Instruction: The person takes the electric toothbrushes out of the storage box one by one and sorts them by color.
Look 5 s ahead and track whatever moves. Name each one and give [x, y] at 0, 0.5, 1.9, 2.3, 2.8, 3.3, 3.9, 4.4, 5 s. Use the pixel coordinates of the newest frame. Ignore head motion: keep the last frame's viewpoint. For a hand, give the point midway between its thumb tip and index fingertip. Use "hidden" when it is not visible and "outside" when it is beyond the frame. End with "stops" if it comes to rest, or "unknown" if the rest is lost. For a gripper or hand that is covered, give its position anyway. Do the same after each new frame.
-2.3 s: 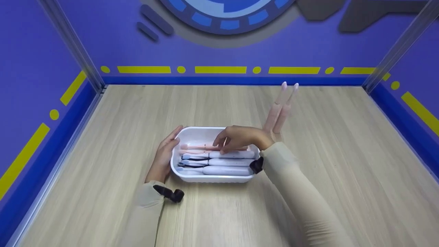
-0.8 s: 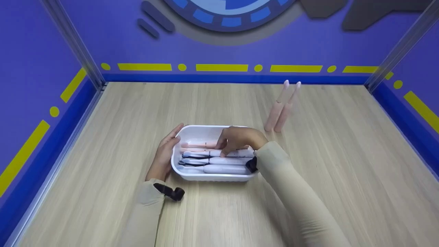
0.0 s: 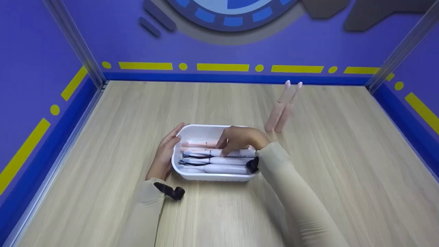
white electric toothbrush with blue head: [221, 152] [221, 152] [221, 148] [223, 144] [224, 141] [227, 137] [231, 133] [236, 127] [241, 122]
right hand: [223, 155] [223, 155] [225, 151] [226, 147] [227, 143] [229, 140] [232, 135] [237, 130] [243, 125]

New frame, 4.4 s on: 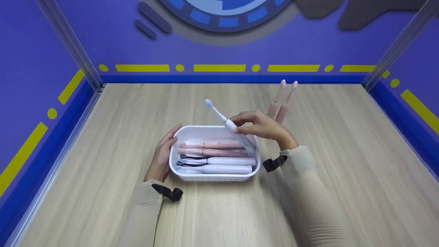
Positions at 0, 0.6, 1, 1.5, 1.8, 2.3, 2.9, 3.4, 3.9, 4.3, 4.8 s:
white electric toothbrush with blue head: [233, 128] [237, 122] [242, 118] [249, 116] [252, 114] [256, 113] [265, 113] [270, 113] [280, 112] [288, 111] [295, 110]
right hand: [234, 131] [240, 125] [245, 121] [251, 120] [255, 119] [259, 118] [268, 118] [273, 117] [282, 116] [290, 115] [298, 113]

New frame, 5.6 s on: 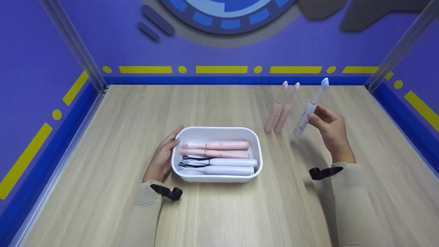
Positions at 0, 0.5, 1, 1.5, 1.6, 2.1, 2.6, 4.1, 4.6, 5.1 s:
white electric toothbrush with blue head: [309, 110] [314, 111] [316, 111] [320, 111] [320, 111] [323, 111] stops
right hand: [311, 113] [315, 113] [318, 114] [322, 114] [322, 113] [325, 114] [326, 115] stops

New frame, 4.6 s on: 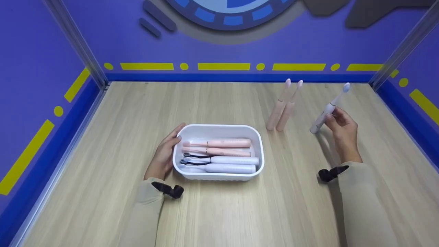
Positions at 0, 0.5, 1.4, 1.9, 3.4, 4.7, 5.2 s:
right hand: [330, 114] [332, 114] [349, 107] [346, 108] [274, 123] [234, 154] [231, 157]

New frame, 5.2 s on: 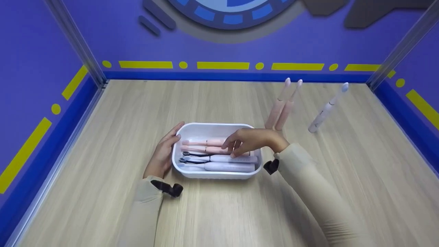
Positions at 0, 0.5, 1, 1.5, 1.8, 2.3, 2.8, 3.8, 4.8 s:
white electric toothbrush with blue head: [221, 158] [221, 158] [221, 159] [221, 158] [221, 158] [221, 158] [221, 157] [223, 148] [229, 136]
right hand: [231, 156] [232, 160] [233, 163] [233, 163] [233, 163] [234, 162] [234, 160] [236, 152] [240, 143]

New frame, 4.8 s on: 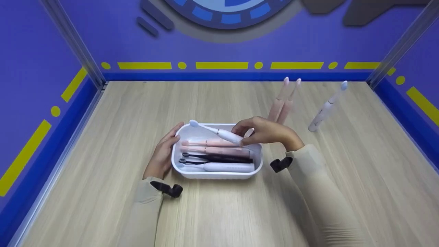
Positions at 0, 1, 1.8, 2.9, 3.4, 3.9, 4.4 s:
white electric toothbrush with blue head: [228, 136] [244, 123] [264, 117] [290, 114] [305, 112] [317, 113] [328, 113]
right hand: [239, 143] [253, 132] [270, 128] [293, 124] [306, 121] [317, 121] [326, 123]

